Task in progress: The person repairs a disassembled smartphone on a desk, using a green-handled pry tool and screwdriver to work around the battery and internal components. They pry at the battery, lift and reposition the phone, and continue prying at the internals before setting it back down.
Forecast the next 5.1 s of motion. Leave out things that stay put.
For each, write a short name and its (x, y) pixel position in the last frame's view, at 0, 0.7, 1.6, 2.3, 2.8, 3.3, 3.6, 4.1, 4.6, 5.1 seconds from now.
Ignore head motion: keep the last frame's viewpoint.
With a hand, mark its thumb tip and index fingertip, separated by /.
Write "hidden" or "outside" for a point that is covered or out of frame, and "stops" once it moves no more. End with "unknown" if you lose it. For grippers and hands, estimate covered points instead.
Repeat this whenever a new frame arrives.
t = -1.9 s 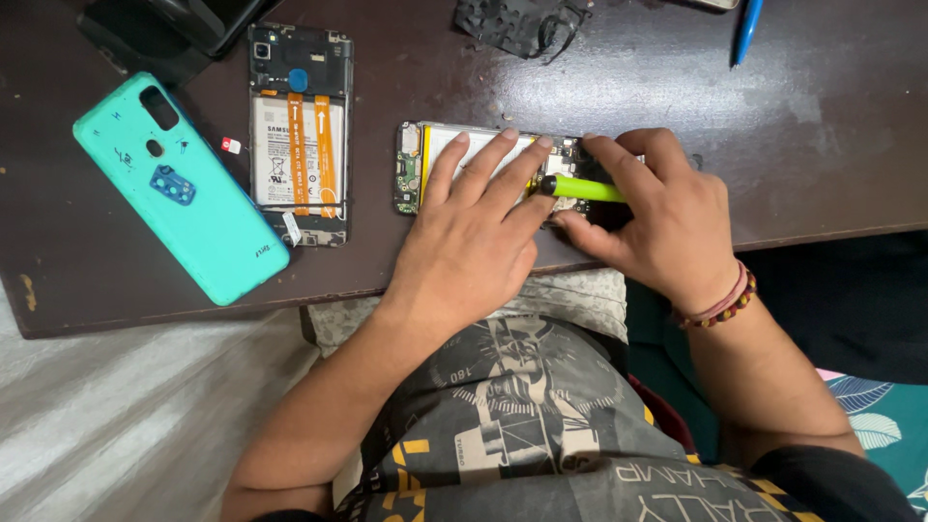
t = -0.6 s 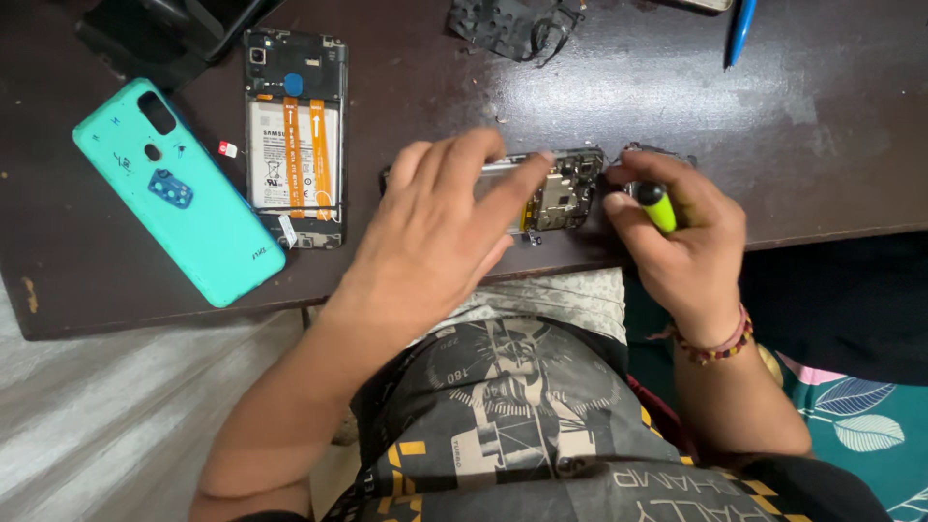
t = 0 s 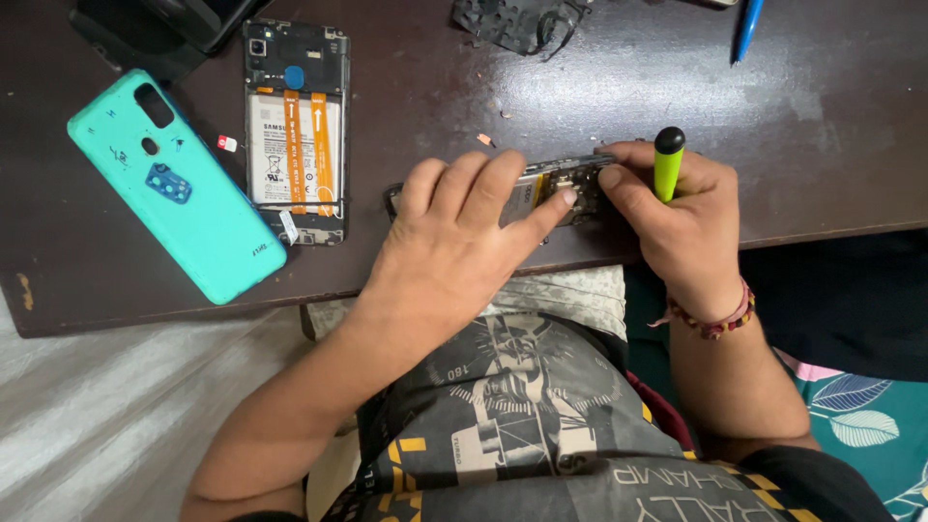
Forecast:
green-handled screwdriver with black cap: (667, 167) (660, 171) (658, 178) (667, 171) (673, 183) (682, 192) (684, 195) (684, 192) (695, 187) (597, 217)
left hand: (516, 232)/(565, 191) (519, 231)/(564, 198) (517, 235)/(565, 197) (524, 238)/(567, 203) (524, 244)/(564, 206) (530, 243)/(567, 209) (534, 244)/(567, 212) (531, 243)/(568, 209) (537, 251)/(558, 195) (535, 245)/(549, 182)
right hand: (612, 180)/(608, 158) (610, 175)/(603, 162) (596, 194)/(586, 161) (599, 194)/(590, 168) (600, 205)/(593, 171) (612, 210)/(598, 175) (611, 206)/(596, 177) (612, 205)/(598, 174) (635, 194)/(631, 157) (570, 236)/(591, 165)

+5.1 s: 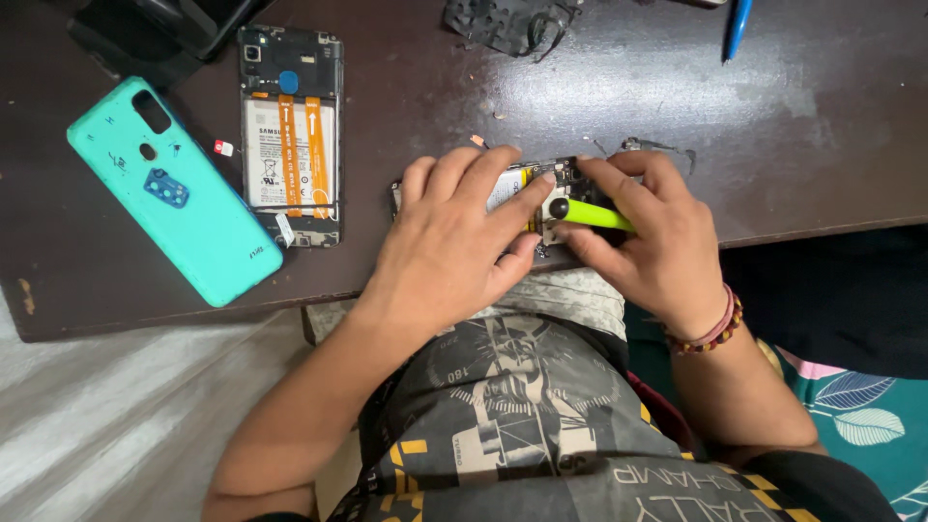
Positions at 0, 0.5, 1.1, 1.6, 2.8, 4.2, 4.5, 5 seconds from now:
green-handled screwdriver with black cap: (593, 216) (581, 211) (590, 237) (567, 272) (623, 259) (590, 274) stops
left hand: (532, 245)/(545, 182) (532, 234)/(539, 175) (553, 272)/(541, 176) (541, 257)/(540, 177) (542, 256)/(539, 177) (545, 258)/(539, 176) stops
right hand: (566, 236)/(586, 165) (554, 254)/(581, 158) (589, 251)/(578, 206) (578, 266)/(564, 233) (602, 249)/(614, 217) (583, 268)/(582, 230) (586, 257)/(579, 228) (575, 263)/(578, 228)

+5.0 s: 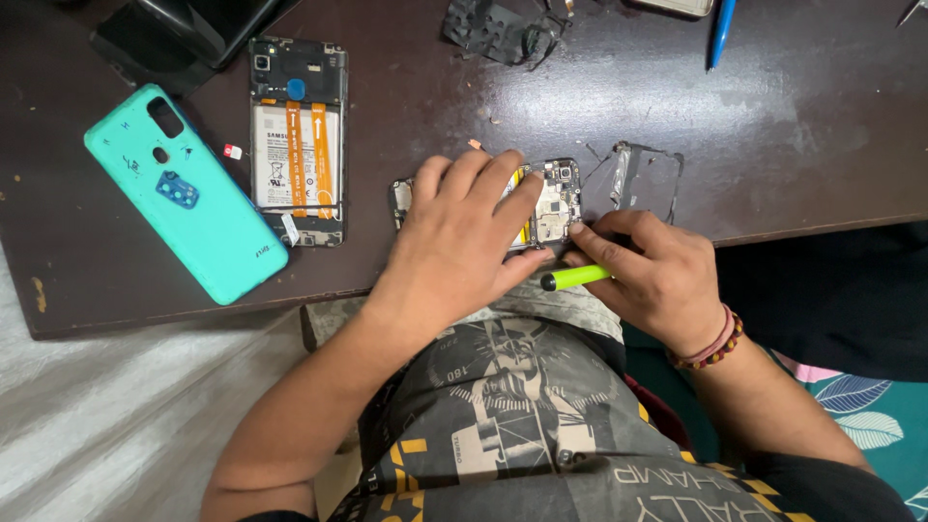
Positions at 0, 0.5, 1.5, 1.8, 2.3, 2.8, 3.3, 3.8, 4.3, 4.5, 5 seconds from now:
green-handled screwdriver with black cap: (580, 276) (579, 267) (568, 211) (580, 226) (600, 258) (584, 267) (577, 267) (580, 250) (580, 237) (580, 234) (599, 228)
left hand: (546, 257)/(535, 179) (548, 255)/(540, 172) (546, 255)/(542, 162) (542, 260)/(538, 166) stops
right hand: (570, 264)/(572, 229) (572, 262)/(575, 228) (549, 235)/(568, 162) (561, 246)/(579, 175) (594, 259)/(591, 219) (584, 259)/(577, 225) (579, 262)/(571, 231) (586, 256)/(579, 228) (587, 252)/(584, 223) (585, 251)/(586, 223) (586, 249)/(590, 216)

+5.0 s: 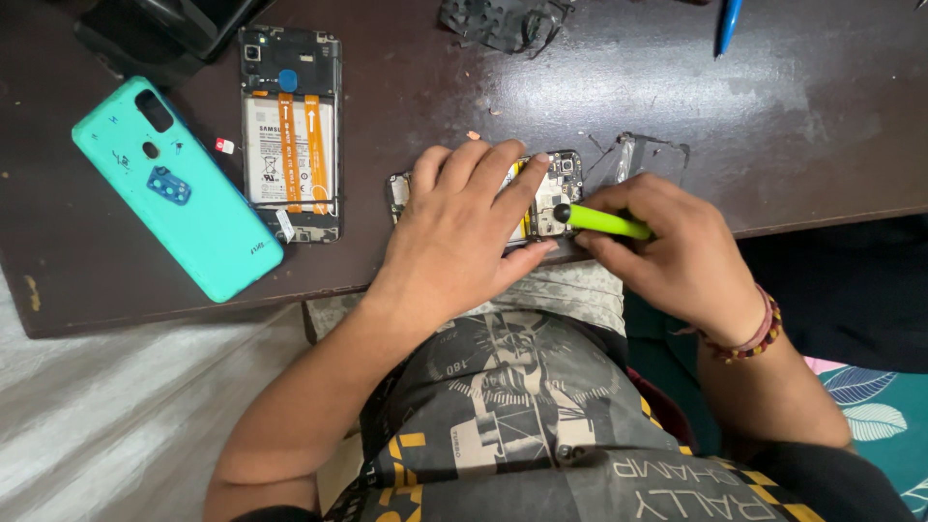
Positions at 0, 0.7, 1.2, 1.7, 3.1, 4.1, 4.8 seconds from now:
green-handled screwdriver with black cap: (603, 222) (596, 234) (587, 219) (584, 212) (585, 198) (579, 195) (594, 196)
right hand: (589, 243)/(593, 209) (592, 248)/(584, 219) (580, 237)/(592, 210) (580, 232)/(592, 206) (586, 223)/(596, 200) (574, 218)/(572, 151) (578, 213)/(587, 150)

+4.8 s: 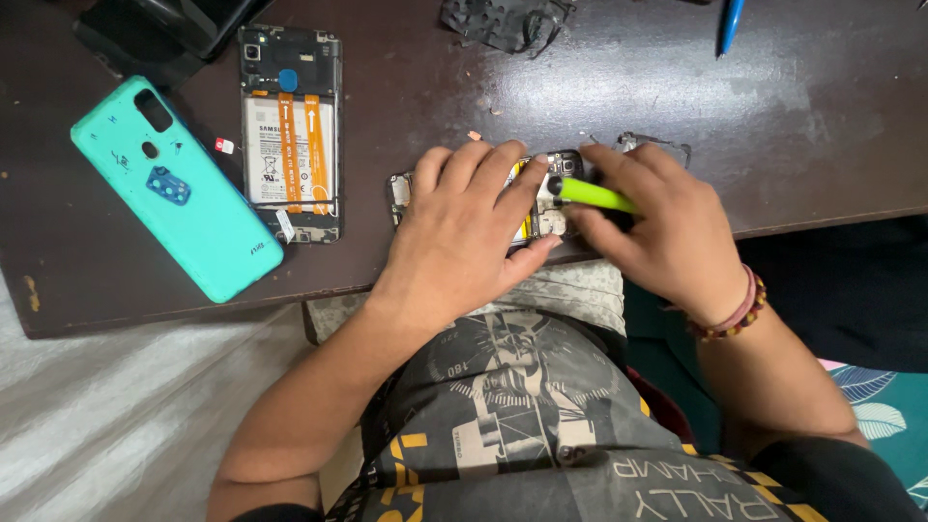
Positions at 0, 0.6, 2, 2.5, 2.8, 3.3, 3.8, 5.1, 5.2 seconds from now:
green-handled screwdriver with black cap: (594, 196) (589, 221) (590, 239) (586, 221) (584, 220) (583, 217) (585, 226) (583, 235) (584, 234)
left hand: (551, 244)/(536, 162) (553, 245)/(541, 160) (547, 258)/(558, 189) (553, 248)/(558, 186) (552, 249)/(558, 186) (552, 247)/(558, 185) (553, 261)/(560, 194) (537, 255)/(551, 198) (537, 255)/(551, 198)
right hand: (579, 213)/(588, 150) (592, 235)/(586, 173) (584, 248)/(586, 197) (567, 231)/(574, 152) (574, 228)/(570, 154) (579, 223)/(566, 154) (579, 228)/(567, 165) (578, 234)/(573, 173) (579, 236)/(573, 175)

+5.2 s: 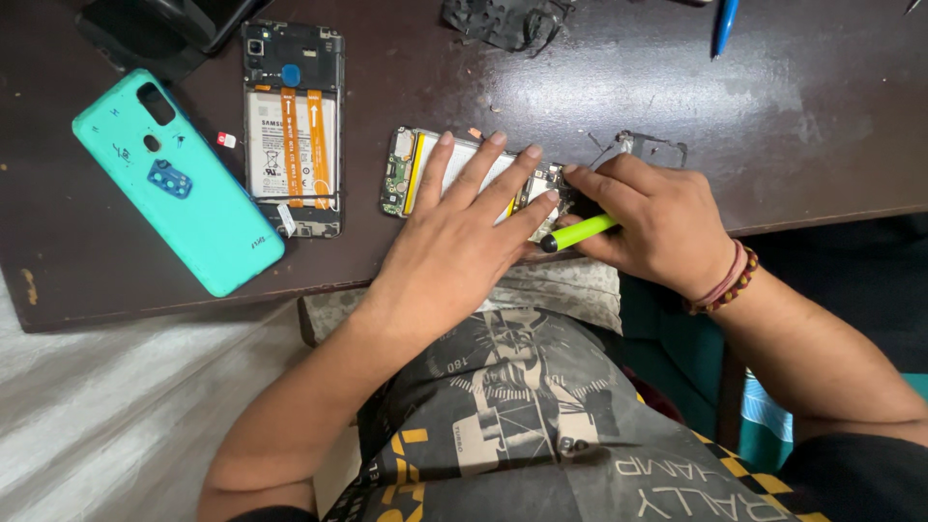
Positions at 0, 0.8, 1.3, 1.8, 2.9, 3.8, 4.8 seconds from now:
green-handled screwdriver with black cap: (581, 232) (597, 231) (588, 225) (584, 223) (587, 241) (590, 232) (643, 311)
left hand: (535, 252)/(549, 196) (534, 257)/(544, 201) (540, 259)/(546, 199) (539, 257)/(544, 202) (535, 257)/(545, 201) (536, 258)/(543, 200) (500, 257)/(500, 146)
right hand: (577, 234)/(571, 173) (589, 231)/(590, 184) (573, 234)/(580, 173) (572, 232)/(580, 176) (579, 244)/(582, 191) (574, 237)/(584, 176) (600, 280)/(603, 258)

